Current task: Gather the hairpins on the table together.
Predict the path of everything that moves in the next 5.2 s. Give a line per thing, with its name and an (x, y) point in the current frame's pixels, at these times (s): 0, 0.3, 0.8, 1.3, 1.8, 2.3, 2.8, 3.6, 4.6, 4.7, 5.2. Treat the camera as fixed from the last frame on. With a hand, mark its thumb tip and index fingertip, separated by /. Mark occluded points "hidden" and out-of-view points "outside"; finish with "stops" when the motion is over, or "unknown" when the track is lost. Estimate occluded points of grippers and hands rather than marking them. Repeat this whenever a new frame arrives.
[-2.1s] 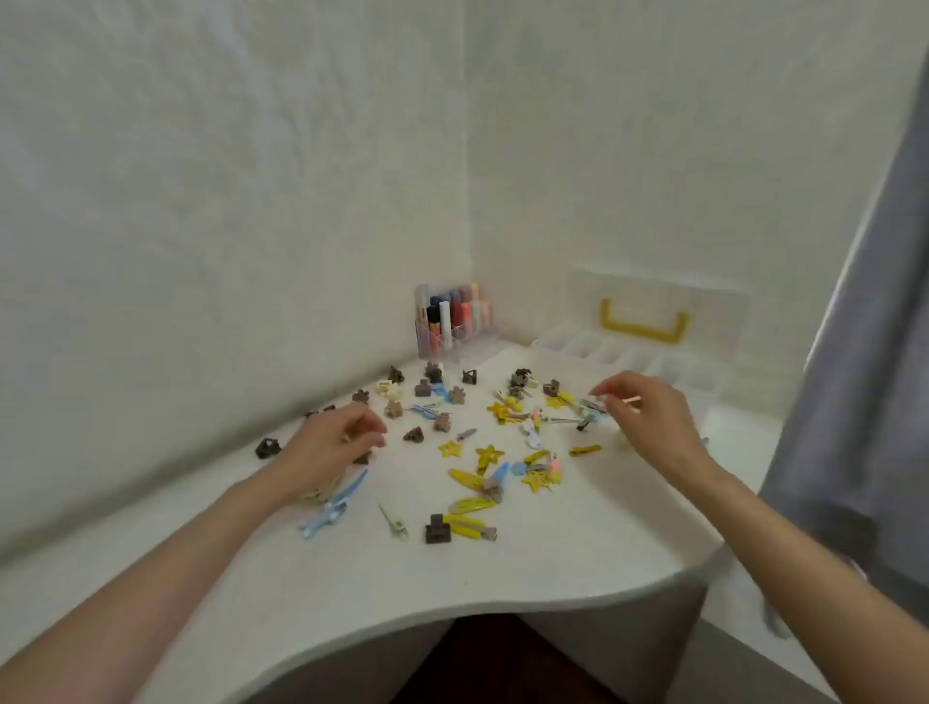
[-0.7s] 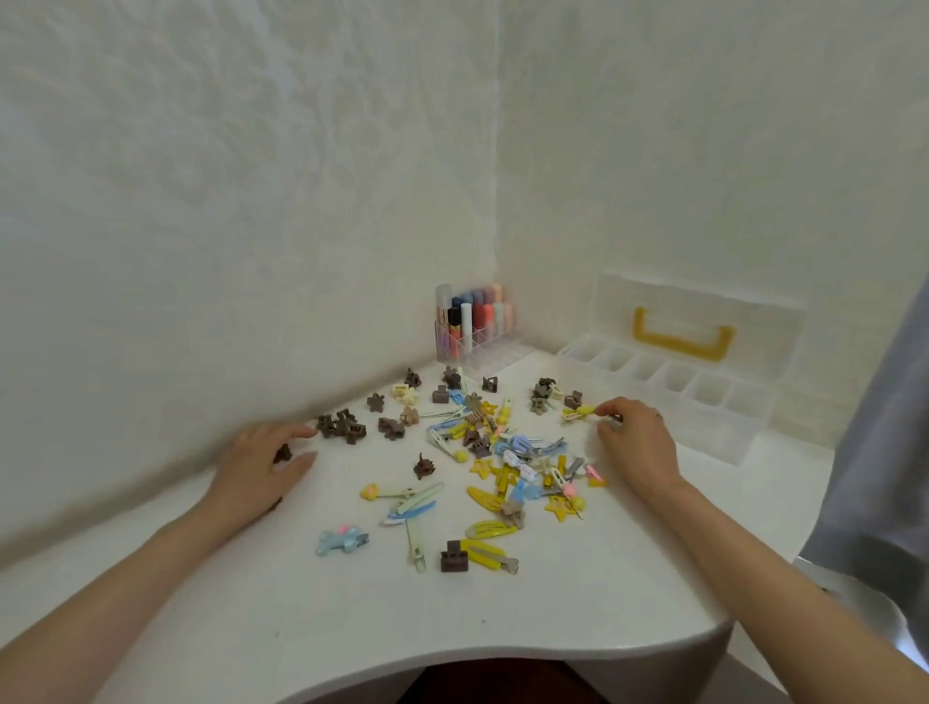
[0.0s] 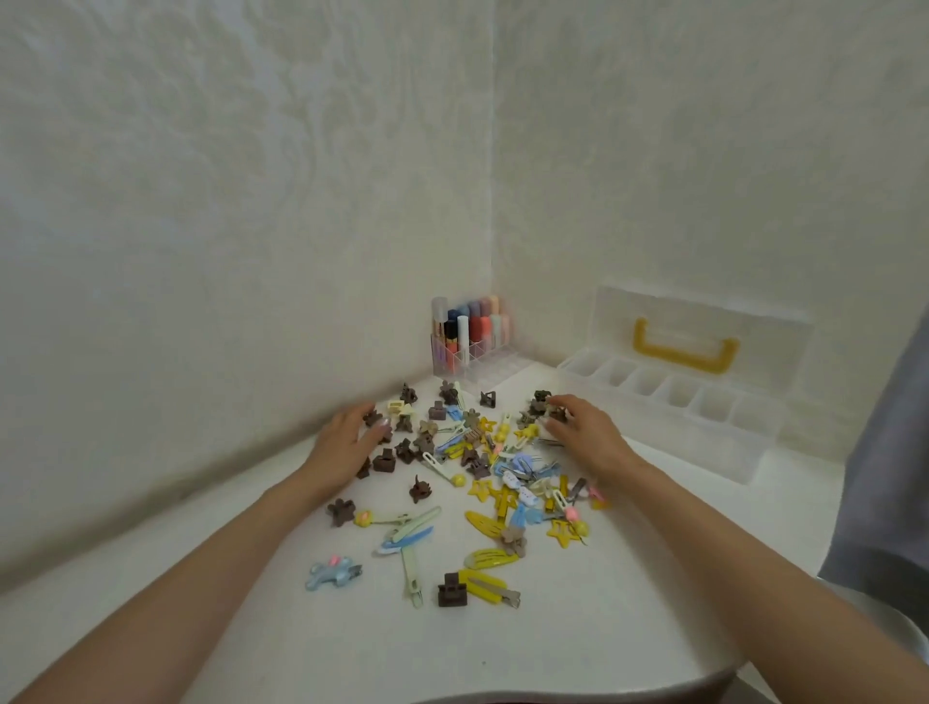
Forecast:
clear storage box with yellow handle: (678, 376) (678, 376) (678, 376) (678, 376) (678, 376) (678, 376) (678, 376) (678, 376) (678, 376) (676, 374) (606, 380)
pile of assorted colorful hairpins: (464, 476) (476, 484) (472, 484) (472, 484) (468, 498) (477, 515) (490, 517) (488, 524) stops
light blue star hair clip: (332, 573) (332, 573) (332, 573) (332, 573) (332, 573) (332, 573) (389, 576) (397, 583) stops
left hand: (386, 422)/(377, 404) (443, 445)/(453, 437) (456, 401)/(445, 384) (471, 399)/(461, 393) (474, 412)/(483, 422) (449, 489)/(457, 445) (441, 498)/(434, 456) (515, 434)/(513, 434) (490, 439)/(495, 422) (476, 424)/(480, 413) (478, 410)/(481, 398)
right hand: (546, 419)/(544, 401) (528, 434)/(510, 429) (504, 402)/(518, 390) (485, 404)/(482, 395) (511, 415)/(496, 410) (534, 441)/(525, 435) (552, 454)/(540, 443) (572, 450)/(549, 453) (640, 424)/(646, 386) (646, 422)/(641, 385) (614, 433)/(590, 397)

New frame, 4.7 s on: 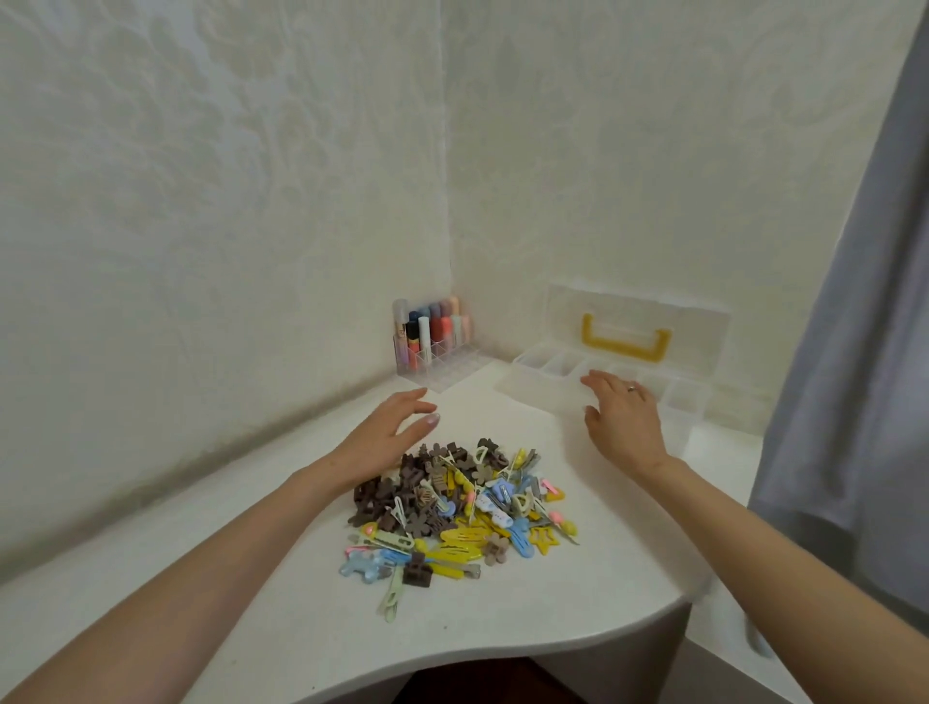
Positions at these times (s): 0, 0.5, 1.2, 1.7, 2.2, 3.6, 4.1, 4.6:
clear storage box with yellow handle: (617, 363) (555, 370) (500, 364) (496, 364) (486, 362) stops
pile of assorted colorful hairpins: (453, 512) (453, 512) (453, 512) (453, 512) (453, 512) (469, 494) (482, 468) (479, 470)
light blue star hair clip: (363, 565) (363, 565) (363, 565) (363, 565) (363, 565) (393, 571) (411, 537) (430, 503)
left hand: (435, 416)/(440, 406) (437, 403)/(441, 393) (420, 405)/(427, 377) (421, 402)/(422, 370) (423, 398)/(412, 369) (432, 578)/(453, 483) (498, 507)/(477, 410) (428, 408)/(422, 378)
right hand: (592, 407)/(587, 375) (563, 419)/(542, 387) (517, 408)/(494, 381) (574, 398)/(579, 368) (565, 412)/(571, 368) (493, 582)/(474, 449) (499, 505)/(496, 428) (503, 497)/(503, 477)

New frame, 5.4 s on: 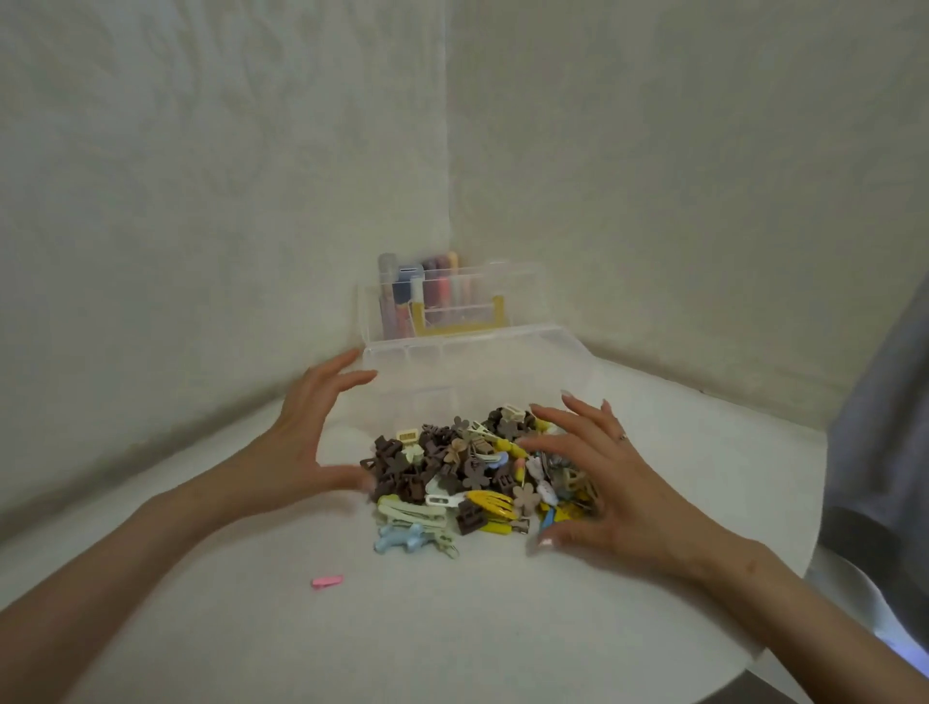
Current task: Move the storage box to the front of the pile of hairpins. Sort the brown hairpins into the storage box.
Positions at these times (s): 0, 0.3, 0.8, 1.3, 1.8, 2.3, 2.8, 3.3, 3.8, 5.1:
pile of assorted colorful hairpins: (472, 479) (469, 478) (490, 476) stops
beige flower claw clip: hidden hidden (565, 438) (576, 349) hidden hidden hidden hidden hidden hidden
brown flower claw clip: hidden hidden hidden hidden hidden (524, 439) (530, 443) (549, 383) (564, 393) (564, 393)
brown flower claw clip: hidden hidden hidden (509, 426) (509, 426) (509, 426) (498, 429) (498, 415) (521, 400) (567, 387)
left hand: (382, 492)/(386, 375) (361, 641)/(376, 461) (464, 483)/(469, 408) (423, 391)/(433, 385) (458, 400)/(460, 381) (498, 427)/(499, 426) (493, 426)/(494, 415) (489, 413)/(490, 401) (514, 395)/(512, 384) (486, 491)/(493, 457)
right hand: (531, 536)/(514, 440) (526, 512)/(521, 481) (568, 450)/(572, 434) (573, 350)/(579, 343) (532, 404)/(536, 402) (519, 440)/(510, 421) (521, 446)/(523, 428) (556, 379)/(558, 383) (562, 360)/(562, 361) (582, 355)/(579, 362)

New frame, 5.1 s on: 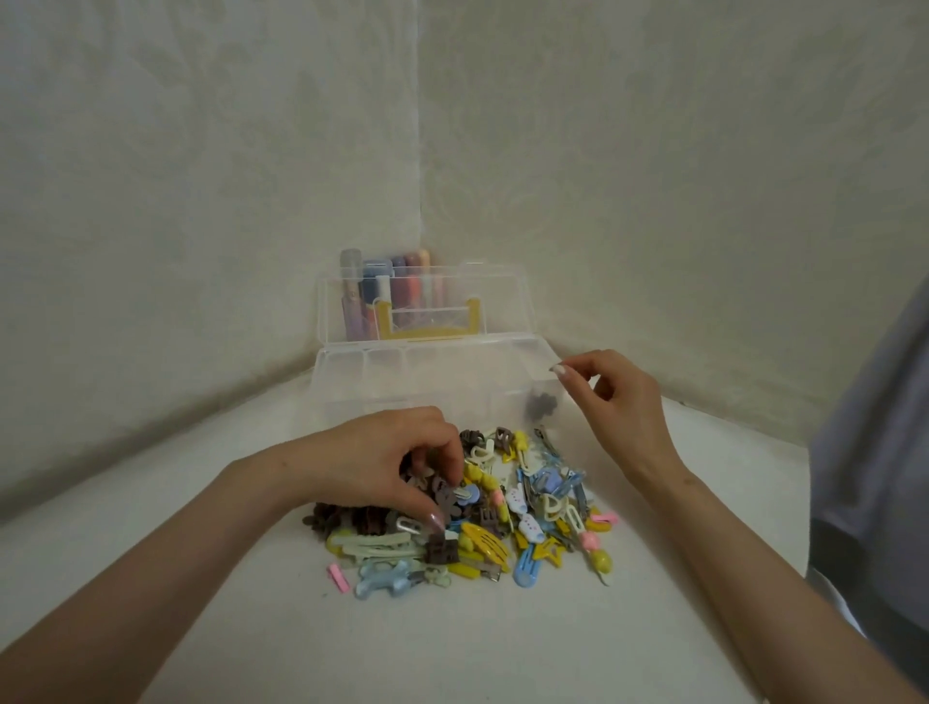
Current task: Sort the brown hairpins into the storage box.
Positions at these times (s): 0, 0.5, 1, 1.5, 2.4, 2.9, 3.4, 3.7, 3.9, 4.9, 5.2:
brown flower claw clip: (446, 502) (451, 493) (493, 414) (554, 365) (535, 381) stops
dark brown flower claw clip: hidden hidden hidden hidden hidden hidden hidden hidden hidden (465, 440) (477, 416)
left hand: (454, 522)/(463, 483) (468, 500)/(465, 487) (484, 410)/(477, 409) (468, 395)/(468, 397) (500, 503)/(514, 482) (498, 450)/(507, 435) (454, 486)/(461, 463) (461, 477)/(467, 460) (474, 483)/(479, 460) (408, 471)/(448, 440) (466, 422)/(463, 416)
right hand: (561, 366)/(558, 373) (561, 369)/(557, 377) (509, 398)/(507, 404) (558, 360)/(563, 370) (567, 364)/(563, 375) (567, 366)/(562, 374) (566, 367)/(561, 375) (565, 368)/(560, 378) (565, 370)/(560, 377) (566, 370)/(560, 378) (563, 362)/(555, 367)

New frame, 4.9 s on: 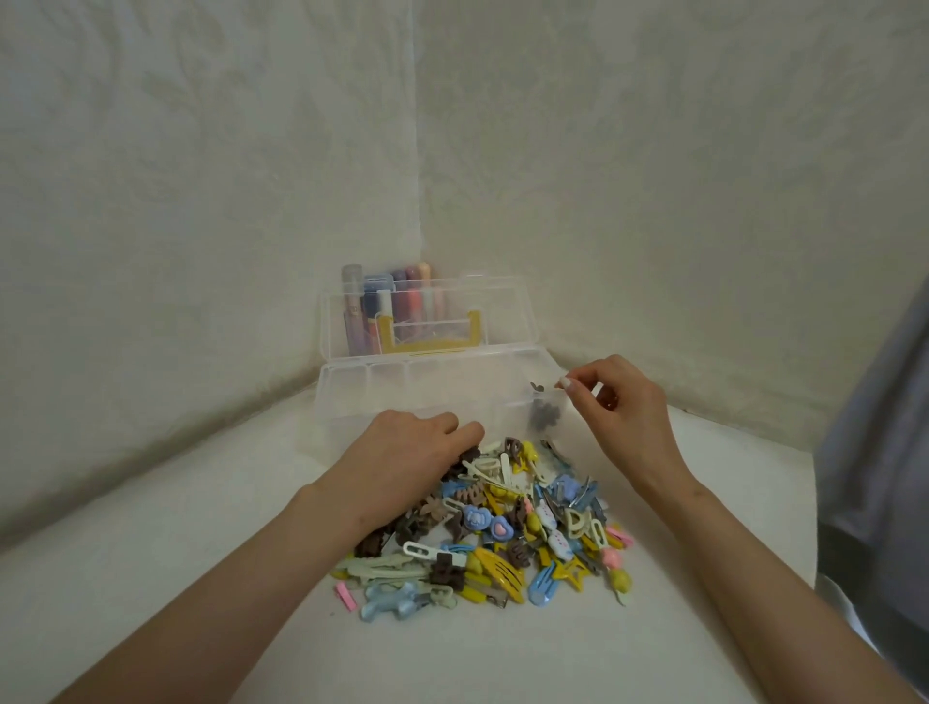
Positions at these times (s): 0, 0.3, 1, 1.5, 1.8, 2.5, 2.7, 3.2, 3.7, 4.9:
dark brown flower claw clip: (469, 453) (481, 429) (568, 372) (542, 389) hidden hidden hidden hidden hidden hidden
tan flower claw clip: (433, 511) (433, 511) (433, 511) (433, 511) (432, 510) (468, 427) (480, 428) (563, 358) hidden hidden
olive brown flower claw clip: hidden hidden hidden hidden hidden hidden hidden (431, 485) (431, 485) (536, 373)
left hand: (413, 485)/(453, 454) (470, 435)/(467, 429) (472, 446)/(486, 431) (461, 448)/(470, 435) (448, 538)/(445, 488) (469, 439)/(466, 419) (475, 434)/(476, 420) (446, 451)/(449, 434) (442, 481)/(449, 459) (429, 447)/(427, 439)
right hand: (568, 381)/(562, 389) (565, 373)/(558, 378) (559, 376)/(563, 366) (547, 378)/(547, 355) (556, 377)/(552, 372) (500, 420)/(495, 389) (486, 437)/(484, 403) (562, 362)/(570, 362) (545, 337)/(540, 337) (537, 374)/(544, 372)

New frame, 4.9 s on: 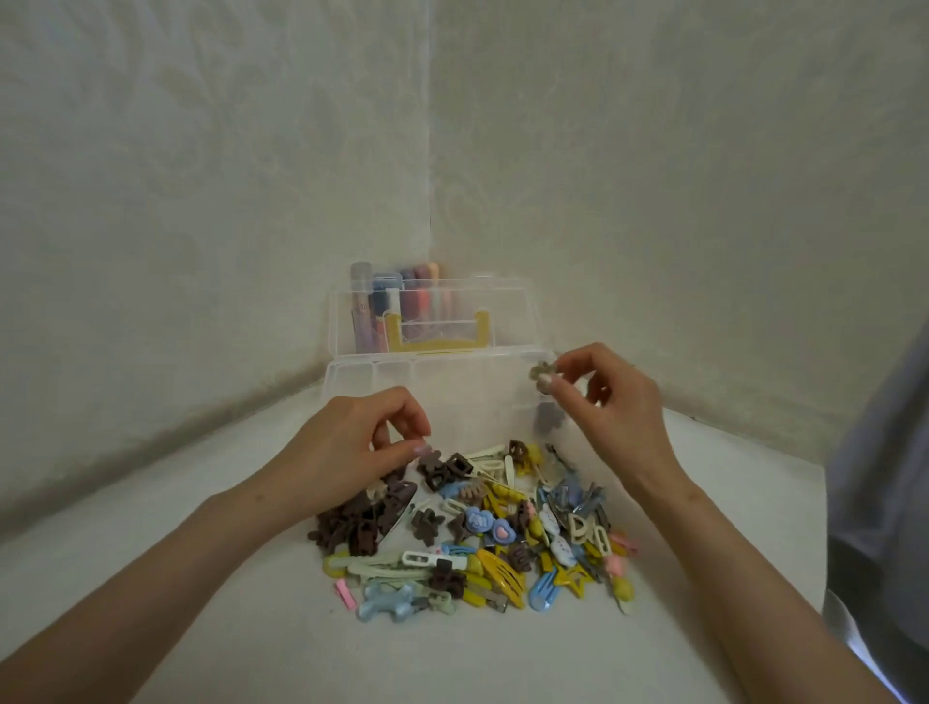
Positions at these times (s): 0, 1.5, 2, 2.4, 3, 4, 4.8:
brown flower claw clip: hidden (448, 491) (468, 477) (470, 450) (572, 372) (550, 376) hidden
left hand: (433, 447)/(431, 438) (463, 480)/(448, 477) (470, 461)/(460, 466) (469, 436)/(464, 447) (418, 430)/(421, 438) (405, 448)/(404, 453) (453, 426)/(440, 434)
right hand: (544, 376)/(551, 375) (578, 349)/(554, 378) (565, 359)/(549, 365) (458, 450)/(478, 447) (576, 360)/(569, 378) (558, 361)/(546, 375) (524, 377)/(521, 392)

